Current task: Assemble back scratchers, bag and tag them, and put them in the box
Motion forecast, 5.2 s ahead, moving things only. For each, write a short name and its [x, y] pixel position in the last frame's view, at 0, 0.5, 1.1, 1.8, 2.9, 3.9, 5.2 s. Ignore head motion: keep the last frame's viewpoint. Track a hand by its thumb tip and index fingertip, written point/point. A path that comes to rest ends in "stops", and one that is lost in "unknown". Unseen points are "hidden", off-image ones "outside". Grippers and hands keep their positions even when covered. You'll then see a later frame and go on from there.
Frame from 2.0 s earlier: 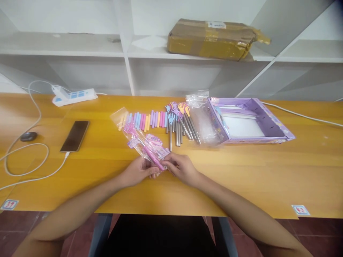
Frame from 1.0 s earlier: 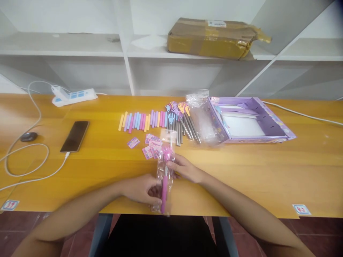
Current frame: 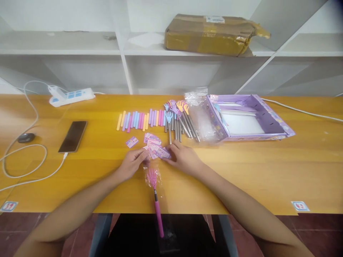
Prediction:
pink and purple tag card: [165, 153] [164, 154] [161, 155] [165, 147] [164, 150] [161, 152] [159, 157]
left hand: [148, 151]/[148, 163] [143, 149]/[146, 164] [154, 161]/[157, 159] [153, 160]/[159, 154] [152, 159]/[158, 154] [153, 157]/[157, 155] [154, 160]/[159, 155]
right hand: [164, 158]/[168, 152] [169, 163]/[170, 164] [166, 160]/[163, 158] [170, 149]/[171, 149] [171, 151]/[171, 149] [167, 155]/[165, 152] [167, 159]/[160, 157]

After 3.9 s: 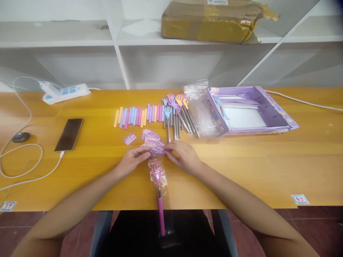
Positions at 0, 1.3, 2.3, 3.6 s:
pink and purple tag card: [158, 149] [156, 155] [155, 157] [155, 157]
left hand: [151, 154]/[155, 152] [152, 157]/[157, 152] [152, 156]/[156, 151] [154, 158]/[152, 158]
right hand: [166, 151]/[163, 149] [165, 155]/[158, 154] [164, 159]/[156, 155] [165, 165]/[157, 165]

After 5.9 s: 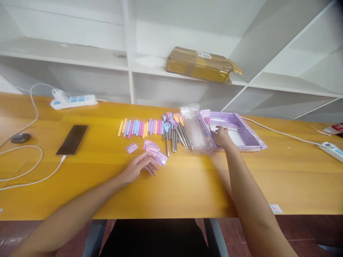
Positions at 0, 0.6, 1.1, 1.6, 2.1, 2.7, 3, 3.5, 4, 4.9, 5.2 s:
yellow-claw telescopic back scratcher: [186, 134] [186, 134] [189, 135] [188, 134] [189, 137] [205, 135] [198, 177] [196, 175] [194, 178] [190, 182] [191, 182]
yellow handle grip: [120, 128] [120, 128] [117, 127] [115, 126] [115, 124] [129, 139] [146, 179] [152, 178] [150, 182] [147, 186] [148, 185]
left hand: [151, 158]/[154, 161] [150, 157]/[153, 160] [128, 126]/[130, 125] [116, 122]/[116, 119] [120, 123]/[118, 123] [131, 142]/[129, 142] [147, 183]/[148, 182] [151, 181]/[156, 177] [149, 184]/[156, 179] [149, 186]/[153, 184] [150, 186]/[154, 184]
right hand: [209, 131]/[214, 127] [208, 130]/[203, 129] [182, 125]/[180, 128] [179, 123]/[180, 125] [181, 125]/[183, 128] [206, 120]/[203, 129] [210, 163]/[201, 169] [212, 170]/[204, 175] [210, 171]/[200, 176] [205, 175]/[193, 180] [208, 173]/[204, 170]

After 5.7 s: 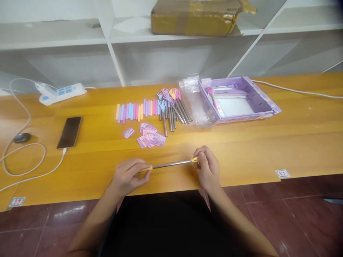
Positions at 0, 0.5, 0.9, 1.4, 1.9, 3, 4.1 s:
yellow-claw telescopic back scratcher: [180, 163] [174, 168] [171, 171] [164, 164] [162, 170] [182, 164] [174, 164]
yellow handle grip: [146, 169] [149, 172] [150, 174] [147, 169] [147, 171] [101, 168] [134, 171]
left hand: [147, 168]/[150, 168] [152, 172]/[154, 172] [153, 174]/[155, 173] [151, 170]/[151, 166] [147, 173]/[152, 171] [101, 170]/[102, 168] [131, 172]/[138, 167]
right hand: [200, 151]/[194, 157] [192, 157]/[185, 163] [188, 162]/[181, 168] [172, 163]/[173, 156] [175, 169]/[168, 168] [262, 162]/[257, 160] [218, 160]/[212, 159]

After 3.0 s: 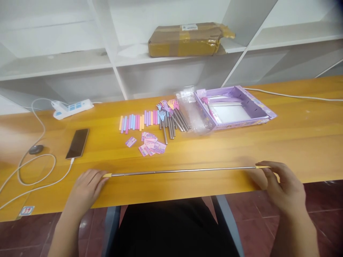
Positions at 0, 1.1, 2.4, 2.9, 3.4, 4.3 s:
yellow-claw telescopic back scratcher: [182, 171] [175, 170] [160, 178] [176, 171] [175, 170] [168, 174]
yellow handle grip: [106, 176] [136, 178] [149, 179] [98, 179] [100, 178] [142, 179]
left hand: [106, 177]/[107, 175] [134, 179]/[140, 174] [145, 181]/[144, 183] [97, 179]/[95, 183] [98, 178]/[98, 182] [138, 182]/[136, 183]
right hand: [264, 168]/[259, 166] [216, 165]/[211, 165] [173, 177]/[171, 178] [250, 162]/[246, 163] [250, 163]/[247, 164] [199, 170]/[195, 170]

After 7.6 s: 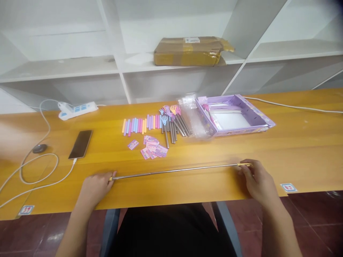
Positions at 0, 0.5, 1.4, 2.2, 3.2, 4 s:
yellow-claw telescopic back scratcher: [174, 171] [162, 180] [160, 174] [160, 176] [158, 166] [158, 166]
yellow handle grip: [110, 179] [124, 178] [150, 176] [151, 177] [151, 177] hidden
clear plastic bag: hidden hidden [195, 117] [195, 116] [172, 120] [137, 164]
left hand: [113, 175]/[111, 176] [152, 177]/[150, 183] [150, 177]/[149, 180] [149, 177]/[149, 181] [153, 180]/[155, 182] [161, 184]/[161, 189]
right hand: [242, 165]/[241, 163] [176, 178]/[174, 182] [197, 148]/[193, 150] [200, 133]/[202, 127] [200, 145]/[199, 144] [162, 172]/[156, 169]

